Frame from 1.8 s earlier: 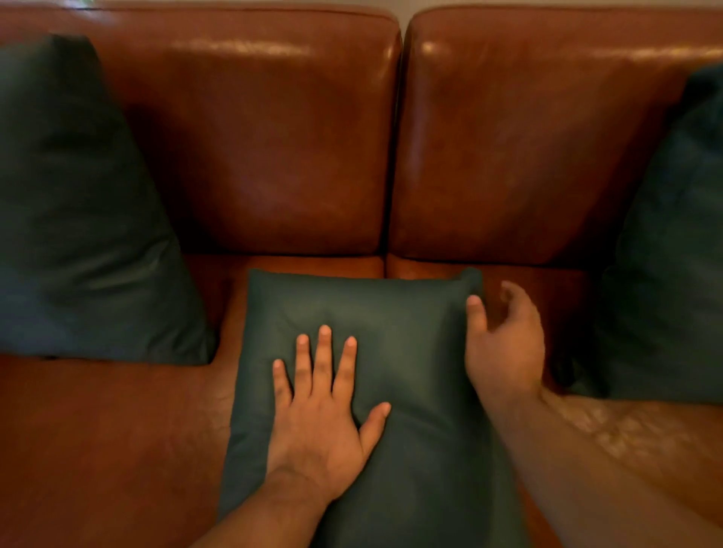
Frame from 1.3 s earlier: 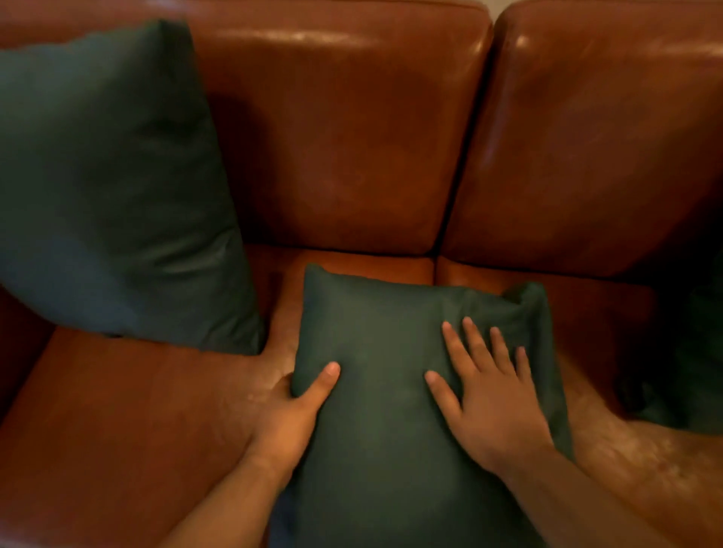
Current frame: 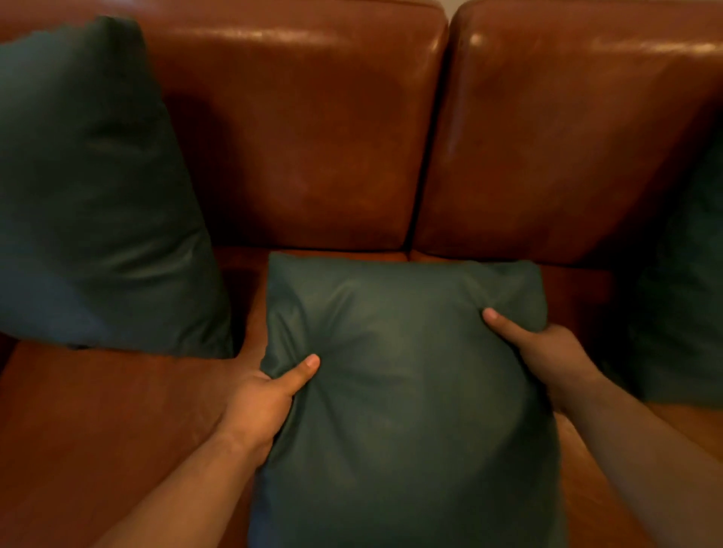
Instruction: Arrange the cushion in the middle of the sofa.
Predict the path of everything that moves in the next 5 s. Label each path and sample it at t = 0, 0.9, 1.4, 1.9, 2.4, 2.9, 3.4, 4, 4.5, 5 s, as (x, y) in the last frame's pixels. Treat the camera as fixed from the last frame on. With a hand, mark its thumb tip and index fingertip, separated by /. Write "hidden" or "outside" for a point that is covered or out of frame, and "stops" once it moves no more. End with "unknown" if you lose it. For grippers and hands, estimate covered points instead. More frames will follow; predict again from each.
dark green square cushion: (407, 395) (405, 381) (413, 375) (413, 372) (415, 387) (409, 410) (426, 425) (419, 432) (418, 418) (406, 412)
left hand: (325, 363)/(301, 336) (333, 358)/(288, 313) (405, 356)/(378, 305) (411, 349)/(383, 294) (408, 356)/(378, 299) (410, 370)/(378, 310) (392, 446)/(308, 376) (334, 445)/(308, 444) outside/(297, 499) (265, 545)/(280, 516)
right hand: (479, 316)/(494, 328) (402, 383)/(403, 340) (442, 342)/(455, 291) (441, 311)/(472, 272) (461, 314)/(480, 268) (463, 425)/(483, 366) (468, 537)/(482, 459) (510, 484)/(537, 423) (398, 507)/(413, 429) (339, 487)/(351, 422)

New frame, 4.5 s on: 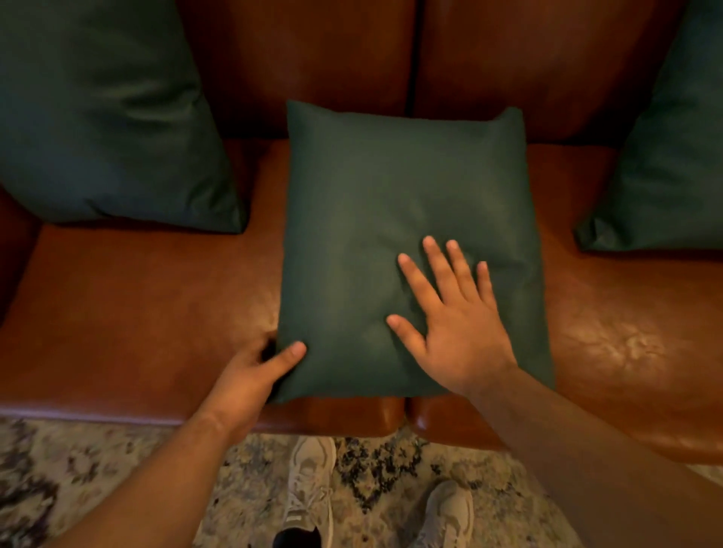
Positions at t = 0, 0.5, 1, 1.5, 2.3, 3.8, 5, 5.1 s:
dark green square cushion: (412, 246) (428, 247) (445, 259) (452, 273) (414, 279) (410, 267) (409, 282) (410, 285)
left hand: (305, 344)/(304, 335) (279, 371)/(290, 353) (280, 272)/(294, 274) (300, 271)/(298, 266) (383, 217)/(367, 165) (373, 290)/(325, 237) (378, 175)/(354, 130) (372, 175)/(341, 133)
right hand: (393, 318)/(408, 259) (340, 301)/(350, 254) (324, 264)/(334, 212) (305, 173)/(328, 143) (443, 154)/(467, 133) (474, 294)/(493, 243) (422, 167)/(435, 119) (414, 175)/(429, 129)

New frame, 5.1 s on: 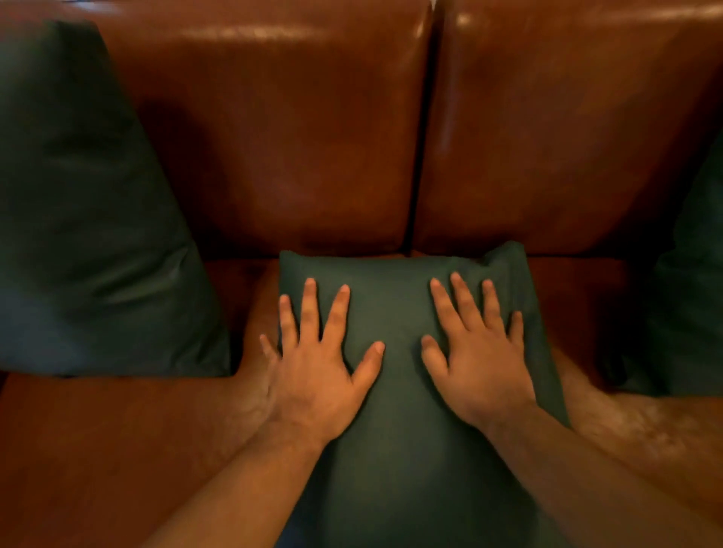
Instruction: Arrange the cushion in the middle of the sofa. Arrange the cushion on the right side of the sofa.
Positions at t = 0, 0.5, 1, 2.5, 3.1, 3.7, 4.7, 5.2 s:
dark green square cushion: (418, 395) (407, 391) (408, 352) (452, 247) stops
dark green square cushion: (85, 220) (85, 220) (85, 220) (85, 220) (85, 220) (83, 227) (105, 432) (145, 414)
left hand: (377, 344)/(341, 286) (351, 317)/(311, 305) (365, 269)/(299, 257) (73, 237)/(22, 191) outside outside outside outside
right hand: (424, 336)/(436, 279) (441, 309)/(466, 266) (599, 261)/(574, 275) (370, 137)/(378, 96) outside/(98, 162) outside/(133, 194) outside (10, 435)/(63, 360)

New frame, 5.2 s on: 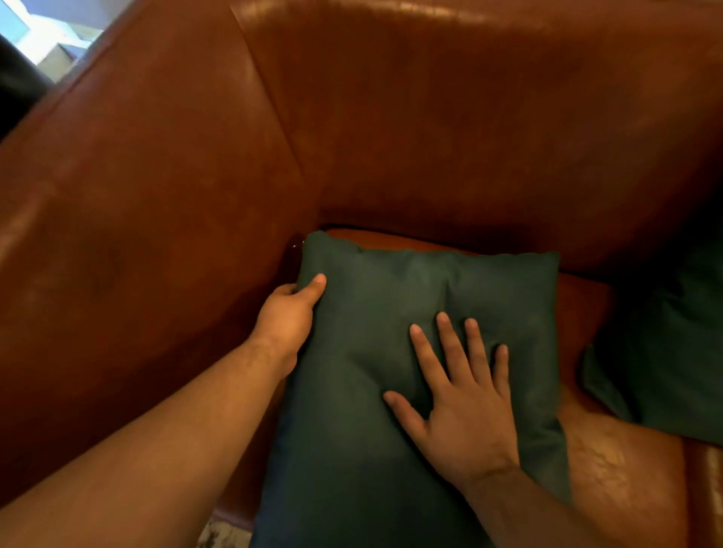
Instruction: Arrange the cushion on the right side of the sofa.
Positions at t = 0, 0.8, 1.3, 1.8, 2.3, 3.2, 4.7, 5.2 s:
dark green square cushion: (424, 390) (418, 383) (418, 379) (421, 379) (425, 384) (423, 394) (431, 410) (427, 410)
left hand: (325, 275)/(323, 286) (354, 328)/(302, 301) (408, 428)/(377, 354) (413, 351)/(383, 288) (445, 355)/(411, 289) (415, 362)/(415, 307) (326, 447)/(303, 432) (297, 451)/(290, 452)
right hand: (391, 390)/(418, 329) (374, 378)/(396, 319) (421, 333)/(437, 283) (460, 312)/(483, 272) (477, 313)/(497, 270) (449, 347)/(466, 295) (397, 488)/(408, 419) (334, 468)/(345, 404)

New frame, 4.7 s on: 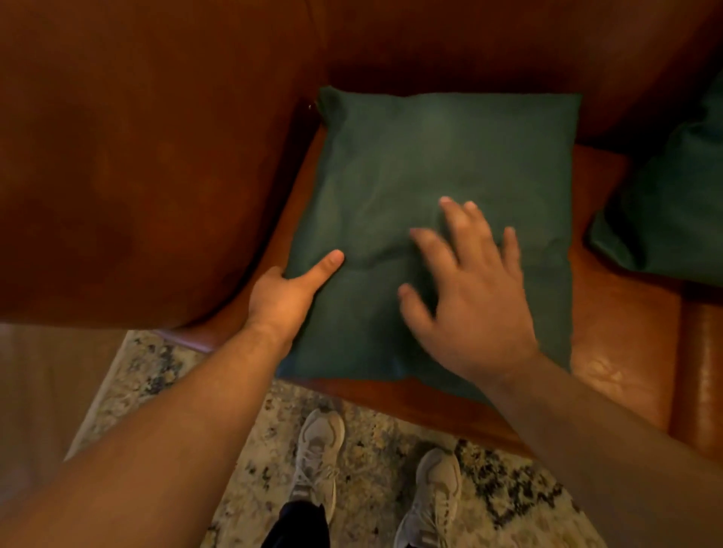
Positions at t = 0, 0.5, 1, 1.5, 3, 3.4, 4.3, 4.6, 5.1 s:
dark green square cushion: (441, 237) (443, 244) (439, 248) (434, 255) (429, 210) (474, 41) (462, 67) stops
left hand: (341, 253)/(317, 272) (313, 270)/(305, 291) (305, 259)/(306, 279) (331, 182)/(326, 200) (364, 102)/(340, 133) outside outside unknown
right hand: (407, 292)/(418, 239) (347, 278)/(357, 231) (342, 202)/(362, 146) (369, 160)/(399, 115) (578, 95)/(569, 132) outside outside unknown

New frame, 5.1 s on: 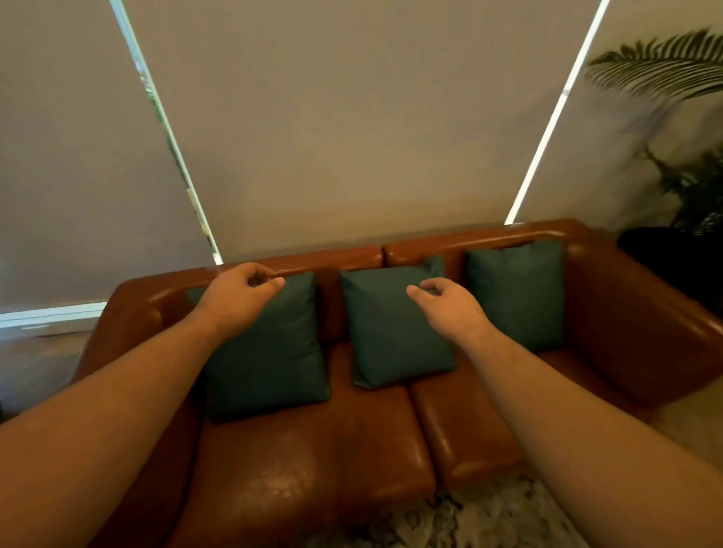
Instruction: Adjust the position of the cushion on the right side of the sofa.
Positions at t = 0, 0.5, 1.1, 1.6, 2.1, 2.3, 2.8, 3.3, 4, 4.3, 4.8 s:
dark green square cushion: (517, 296) (517, 296) (517, 296) (517, 296) (517, 296) (517, 296) (520, 296) (543, 299) (520, 307) stops
left hand: (281, 279)/(275, 277) (494, 289)/(476, 283) (618, 283)/(592, 278) (541, 267)/(508, 264) (540, 258)/(525, 250) (548, 263)/(530, 254) (556, 266)/(517, 259) (530, 284)/(498, 289) (477, 275)/(476, 276) (472, 273)/(469, 272) (472, 264)/(476, 263)
right hand: (407, 283)/(418, 284) (651, 311)/(646, 313) outside (633, 267)/(631, 272) (580, 266)/(579, 269) (566, 265)/(567, 267) (569, 269)/(557, 281) (533, 253)/(541, 254) (531, 260)/(529, 264) (539, 252)/(539, 257) (556, 256)/(553, 258)

